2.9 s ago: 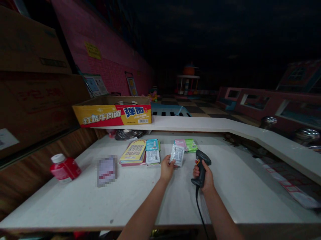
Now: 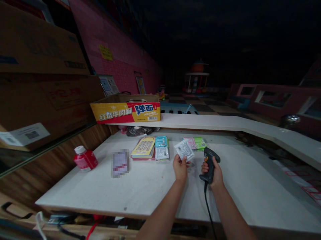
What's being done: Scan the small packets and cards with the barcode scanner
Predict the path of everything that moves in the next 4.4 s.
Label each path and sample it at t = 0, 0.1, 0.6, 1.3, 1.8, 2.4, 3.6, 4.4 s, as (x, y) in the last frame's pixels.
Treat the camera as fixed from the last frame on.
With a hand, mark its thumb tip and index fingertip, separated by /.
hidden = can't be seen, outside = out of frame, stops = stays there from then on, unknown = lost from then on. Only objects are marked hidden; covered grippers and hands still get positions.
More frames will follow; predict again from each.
silver-white packet: (184, 149) (179, 147) (162, 150) (162, 148) (161, 151) stops
pink packet: (191, 143) (191, 143) (191, 143) (191, 143) (191, 143) (191, 143) (187, 144) (182, 146)
left hand: (187, 155)/(185, 155) (180, 153)/(179, 153) (158, 152)/(157, 149) (167, 160)/(166, 152) (141, 150)/(135, 152) (147, 150)/(140, 147) (186, 148)/(181, 145) (182, 151)/(182, 152)

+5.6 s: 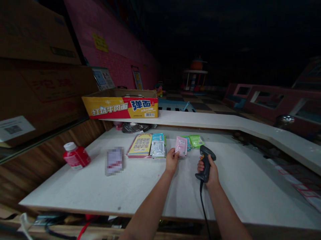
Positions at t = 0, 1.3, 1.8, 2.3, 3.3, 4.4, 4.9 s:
black barcode scanner: (206, 163) (205, 163) (205, 163) (204, 161) (206, 177) (200, 157) (201, 158)
pink packet: (181, 146) (143, 139) stops
blue packet: (189, 143) (189, 143) (189, 143) (186, 140) (183, 145) (179, 144) (170, 135)
left hand: (180, 152)/(180, 152) (147, 146)/(147, 144) (170, 142)/(171, 138) (184, 146)/(177, 145) (181, 151)/(179, 150) (177, 149)/(176, 149) (167, 143)/(166, 141)
right hand: (207, 154)/(202, 158) (205, 155)/(201, 158) (205, 154)/(201, 157) (206, 152)/(201, 157) (198, 169)/(200, 174) (200, 149)/(196, 153) (202, 151)/(198, 154)

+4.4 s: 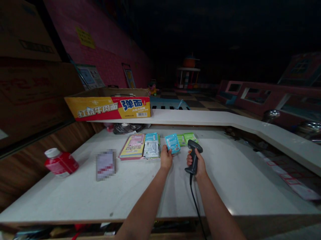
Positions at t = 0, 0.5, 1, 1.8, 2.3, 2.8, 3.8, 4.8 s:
black barcode scanner: (194, 155) (195, 156) (194, 156) (194, 155) (194, 155) (194, 155) (196, 175) (197, 157)
blue packet: (173, 143) (163, 135) (148, 137) stops
green packet: (181, 139) (181, 139) (181, 139) (181, 139) (180, 137) (175, 145) (172, 144) (175, 144)
left hand: (171, 149)/(170, 149) (160, 143)/(159, 141) (142, 139)/(142, 140) (176, 143)/(176, 142) (179, 143)/(174, 141) (171, 152)/(171, 155) (170, 152)/(170, 154) (172, 153)/(172, 154)
right hand: (194, 147)/(190, 151) (195, 149)/(192, 152) (194, 148)/(192, 151) (195, 147)/(192, 151) (194, 146)/(191, 150) (195, 147)/(192, 151) (187, 169)/(190, 173) (196, 149)/(193, 153)

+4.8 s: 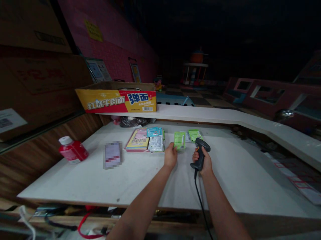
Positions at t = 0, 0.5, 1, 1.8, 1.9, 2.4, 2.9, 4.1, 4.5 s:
black barcode scanner: (201, 153) (200, 154) (200, 155) (202, 153) (203, 152) (204, 151) (203, 152) (197, 162) (196, 153)
green packet: (180, 139) (142, 136) (139, 141) (136, 140) stops
green packet: (194, 135) (194, 135) (194, 135) (194, 135) (194, 135) (194, 133) (179, 139) stops
left hand: (176, 148)/(176, 150) (136, 140)/(137, 138) (142, 147)/(142, 143) (185, 143)/(187, 140) (188, 140)/(189, 139) (194, 136)/(188, 137) (177, 145)/(177, 144) (174, 146)/(174, 144) (175, 146)/(175, 144)
right hand: (200, 145)/(197, 149) (199, 147)/(197, 150) (199, 147)/(197, 150) (203, 145)/(198, 148) (204, 144)/(199, 148) (206, 145)/(201, 147) (205, 145)/(201, 148) (192, 154)/(193, 161) (194, 145)/(192, 149)

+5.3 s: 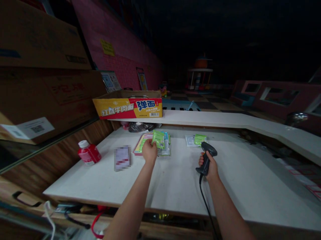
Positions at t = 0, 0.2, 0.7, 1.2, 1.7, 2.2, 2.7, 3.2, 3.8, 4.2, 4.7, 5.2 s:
black barcode scanner: (207, 157) (206, 158) (206, 157) (210, 157) (210, 157) (210, 157) (205, 158) (204, 171) (204, 157) (208, 157) stops
green packet: (200, 139) (200, 139) (200, 139) (200, 139) (200, 137) (191, 140) (185, 142) (185, 143) (187, 143) (188, 145) (154, 132) (151, 137)
left hand: (154, 142)/(155, 141) (153, 143)/(152, 142) (162, 149)/(160, 144) (192, 145)/(192, 141) (200, 142)/(192, 137) (187, 146)/(186, 145) (182, 149)/(183, 147) (182, 149)/(182, 149) (183, 149)/(184, 148) (183, 148)/(184, 150) (150, 134)/(152, 135) (152, 138)/(151, 135)

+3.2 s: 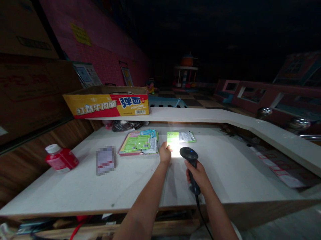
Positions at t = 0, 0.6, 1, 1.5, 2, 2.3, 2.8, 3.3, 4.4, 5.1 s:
black barcode scanner: (191, 166) (191, 153) (194, 152) (194, 153) (194, 153) (194, 153) (194, 153) (194, 153) (194, 151) (192, 157)
green packet: (173, 141) (174, 140) (175, 142) (140, 131) (138, 136) stops
silver-white packet: (182, 137) (182, 137) (182, 137) (182, 137) (182, 137) (182, 137) (182, 137) (182, 137) (175, 137) (174, 145)
left hand: (169, 147)/(170, 147) (171, 147)/(172, 146) (171, 145)/(172, 147) (136, 134)/(138, 134) (138, 138)/(137, 134) (143, 142)/(141, 137) (145, 143)/(141, 137) (163, 137)/(162, 132) (170, 142)/(170, 141) (169, 144)/(171, 143)
right hand: (184, 160)/(187, 165) (188, 145)/(187, 150) (195, 144)/(192, 149) (195, 146)/(192, 149) (194, 146)/(191, 149) (194, 147)/(191, 149) (194, 147)/(191, 149) (195, 145)/(192, 148) (195, 143)/(192, 147) (185, 153)/(188, 157)

